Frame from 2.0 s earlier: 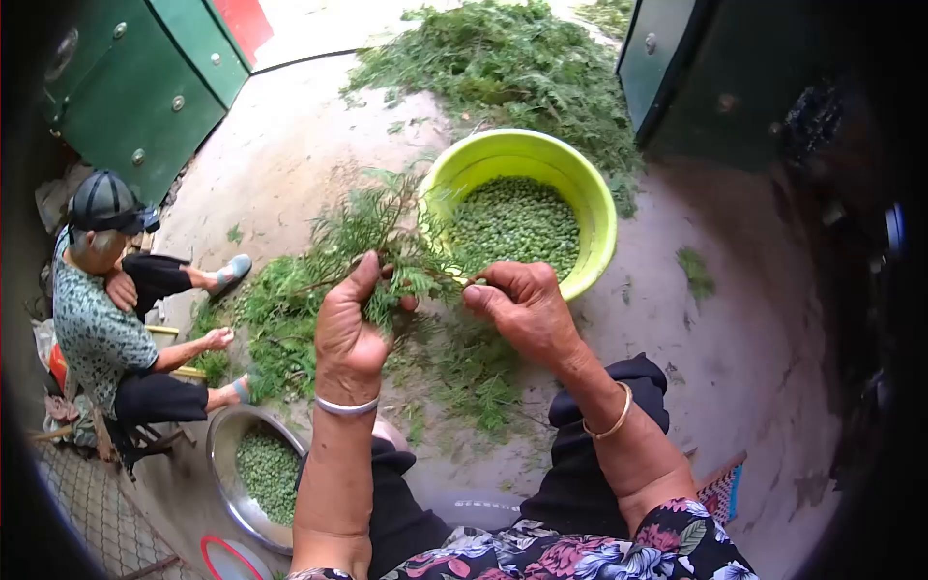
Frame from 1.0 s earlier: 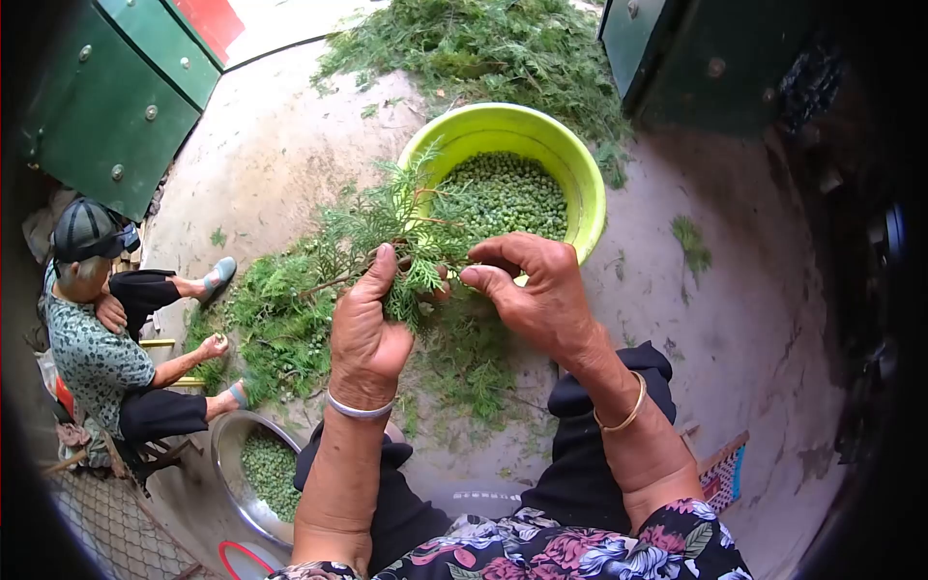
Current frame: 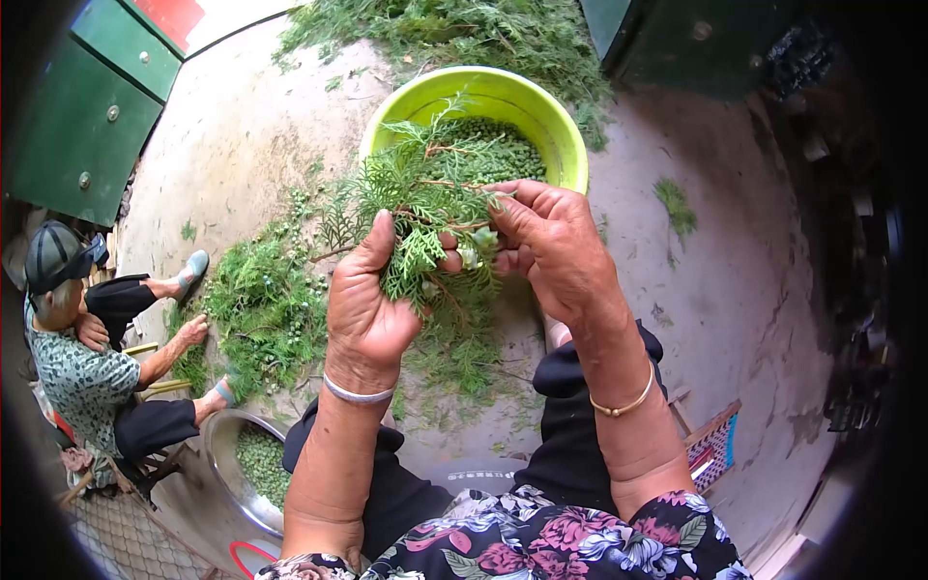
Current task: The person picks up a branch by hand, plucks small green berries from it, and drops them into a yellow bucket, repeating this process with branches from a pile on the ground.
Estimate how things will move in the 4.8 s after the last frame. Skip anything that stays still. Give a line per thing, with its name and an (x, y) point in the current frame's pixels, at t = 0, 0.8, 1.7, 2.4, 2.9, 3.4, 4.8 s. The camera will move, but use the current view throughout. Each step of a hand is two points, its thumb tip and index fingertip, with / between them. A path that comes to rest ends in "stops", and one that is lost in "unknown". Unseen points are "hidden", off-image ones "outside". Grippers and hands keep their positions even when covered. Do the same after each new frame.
leafy cypress branch: (418, 210) (444, 201) (358, 197) (442, 208) (449, 192) (438, 227) (450, 209)
left hand: (373, 215)/(421, 208) (387, 216)/(442, 198) (310, 207)/(360, 192) (408, 210)/(444, 204) (404, 207)/(432, 194) (382, 207)/(431, 192) (413, 207)/(425, 205)
right hand: (493, 203)/(478, 199) (497, 216)/(497, 216) (561, 151)/(554, 142) (496, 228)/(475, 206) (524, 199)/(520, 191) (525, 190)/(520, 163) (567, 182)/(549, 184)

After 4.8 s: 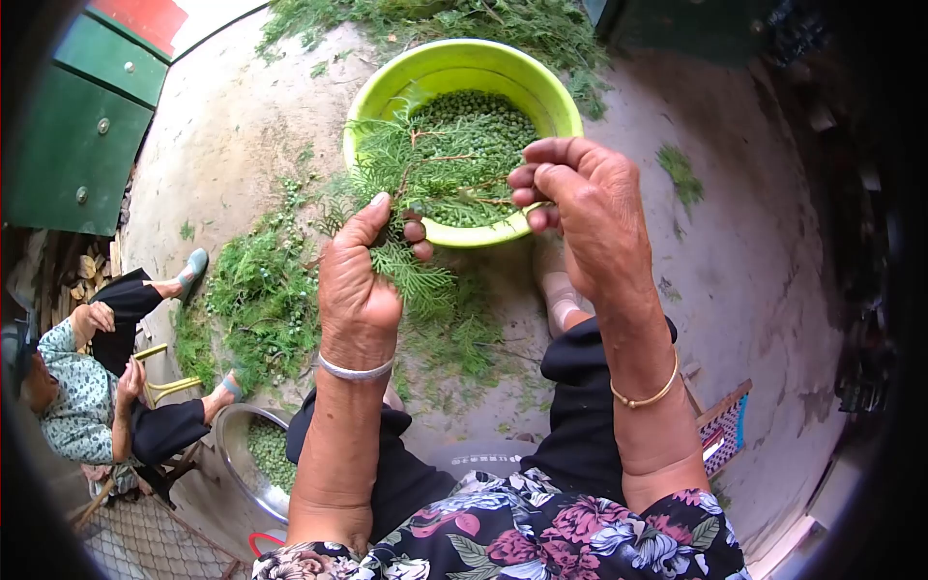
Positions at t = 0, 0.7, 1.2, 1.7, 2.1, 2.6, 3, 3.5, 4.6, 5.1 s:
leafy cypress branch: (413, 196) (424, 194) (428, 180) (437, 184) (420, 186) (364, 190) (381, 189) (374, 199) (513, 201) hidden
left hand: (376, 196)/(391, 192) (378, 199)/(395, 192) (385, 192)/(412, 192) (409, 208)/(417, 196) (394, 206)/(401, 213) (309, 202)/(319, 207) (320, 197)/(330, 207) (315, 197)/(324, 200) (468, 272)/(487, 232) (454, 362)/(453, 352)
right hand: (543, 157)/(524, 160) (541, 169)/(524, 193) (448, 217)/(438, 213) (446, 215)/(452, 230) (433, 265)/(458, 264) (516, 125)/(543, 105) (428, 225)/(411, 240) (429, 243)/(437, 277) (514, 192)/(501, 161) (566, 220)/(551, 219)

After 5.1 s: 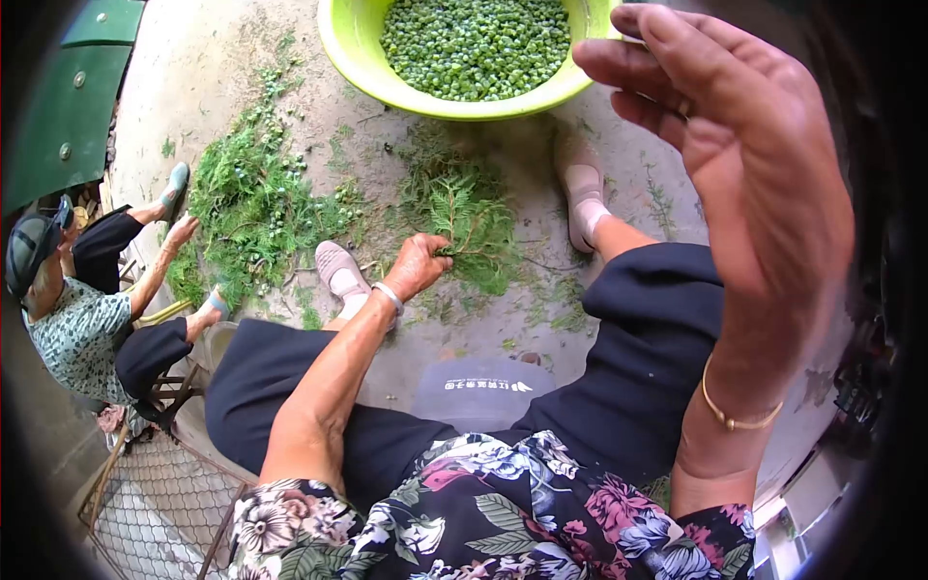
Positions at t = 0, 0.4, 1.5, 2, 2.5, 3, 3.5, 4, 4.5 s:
bunch of stripped cypress sprigs: (461, 217) (465, 218) outside hidden hidden hidden hidden hidden hidden
left hand: (452, 263)/(451, 250) (469, 177)/(438, 123) (209, 39)/(195, 16) (454, 270)/(456, 264) (434, 252)/(433, 236) (439, 224)/(403, 222) (498, 240)/(458, 217) (518, 231)/(495, 178) (424, 244)/(417, 232)
right hand: outside outside/(479, 12) (488, 118)/(495, 101) (515, 85)/(515, 72) (490, 99)/(520, 95) unknown

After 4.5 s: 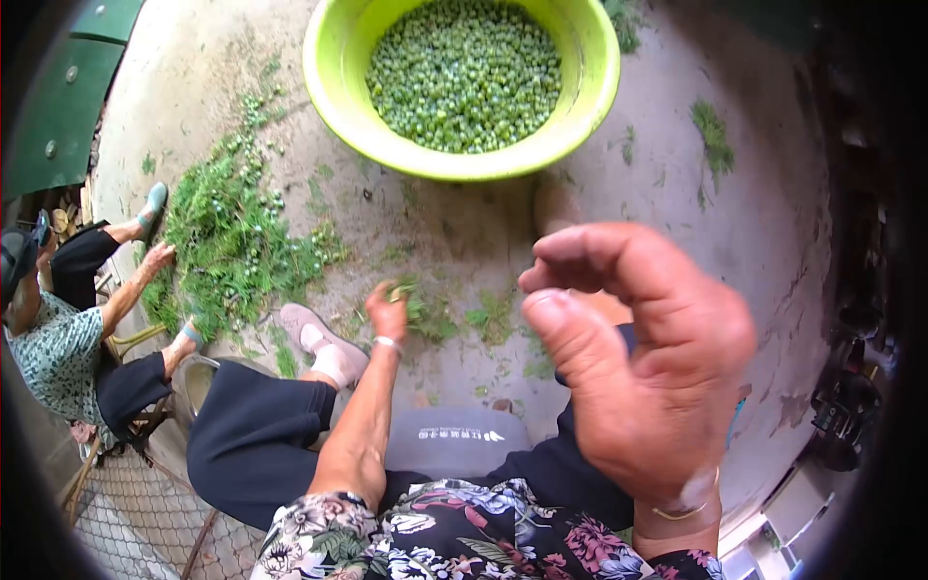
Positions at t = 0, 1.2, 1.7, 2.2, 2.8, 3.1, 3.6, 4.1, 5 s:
yellow plastic bucket of berries: (463, 70) (463, 70) (463, 70) (463, 70) (460, 77) (479, 131) (488, 136) stops
cypress branch with blue-green berries: hidden (266, 281) (297, 255) (288, 257) (289, 229) (282, 238) (130, 259) (473, 415) (641, 361)
left hand: (399, 294)/(393, 282) (250, 252)/(250, 249) (276, 267)/(262, 263) (256, 254)/(255, 255) (266, 244)/(266, 248) (250, 256)/(249, 261) (102, 263)/(110, 262) (263, 225)/(376, 319) (668, 276)/(601, 366)
right hand: (548, 302)/(556, 252) (523, 405)/(530, 396) (444, 294)/(439, 263) (438, 244)/(433, 217) (526, 192)/(522, 172) (493, 296)/(502, 270) (419, 287)/(457, 242) (867, 149)/(794, 87) (870, 185)/(844, 190)

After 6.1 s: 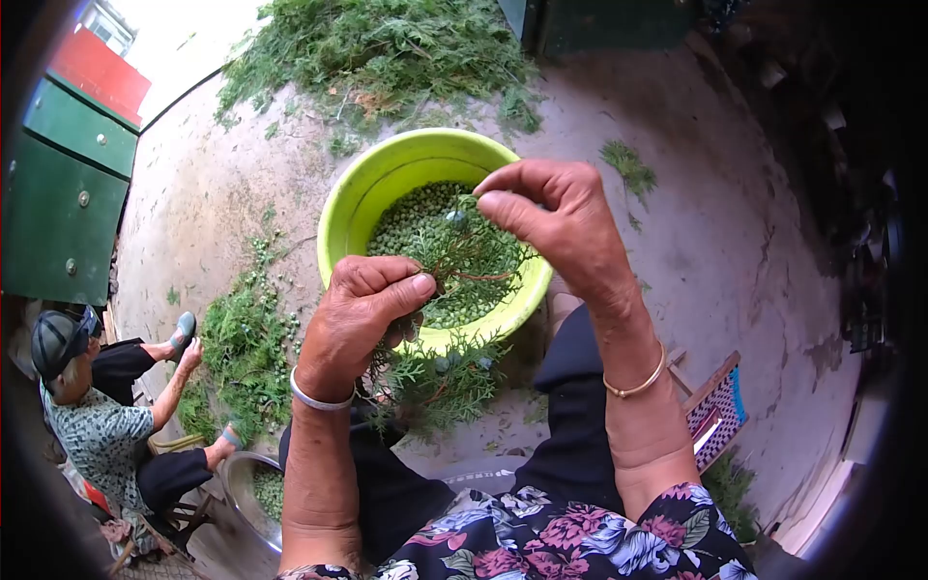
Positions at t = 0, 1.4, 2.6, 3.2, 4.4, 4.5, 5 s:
cypress branch with blue-green berries: (442, 312) (455, 299) (419, 309) (423, 296) (450, 257) (447, 258) (454, 266)
left hand: (432, 281)/(424, 310) (437, 274)/(428, 303) (395, 262)/(407, 275) (387, 238)/(415, 239) (433, 269)/(425, 243) (425, 264)/(421, 249) (435, 254)/(442, 253)
right hand: (495, 197)/(484, 184) (477, 236)/(478, 214) (468, 215)/(454, 210) (481, 206)/(493, 184) (501, 180)/(468, 206) (511, 175)/(470, 200) (474, 237)/(477, 206)

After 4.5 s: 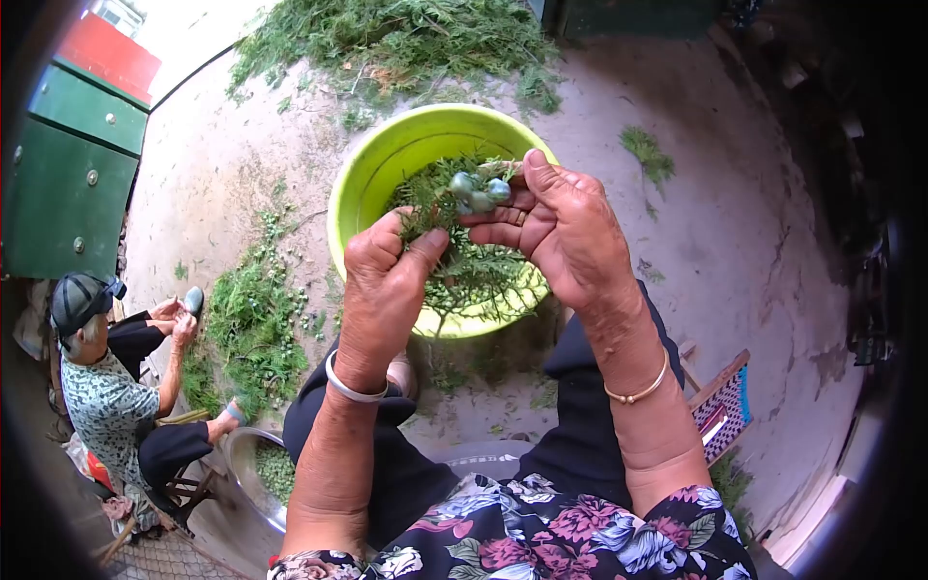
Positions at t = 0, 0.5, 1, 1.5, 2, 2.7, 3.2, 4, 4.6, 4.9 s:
cypress branch with blue-green berries: (464, 232) (470, 242) (493, 252) (488, 253) (514, 273) (491, 252) (485, 258) (485, 253) (478, 261) (478, 261)
left hand: (440, 239)/(436, 223) (451, 227)/(458, 227) (475, 235)/(473, 254) (466, 243)/(462, 244) (476, 254)/(460, 266) (474, 240)/(467, 244) (455, 245)/(459, 236) (467, 238)/(472, 232) (454, 242)/(461, 232) (459, 240)/(466, 231)
right hand: (535, 147)/(491, 171) (493, 212)/(497, 179) (524, 184)/(527, 172) (503, 199)/(517, 197) (588, 139)/(568, 158) (523, 171)/(521, 198) (559, 153)/(541, 172) (500, 221)/(499, 223) (506, 197)/(497, 210) (496, 215)/(496, 226)

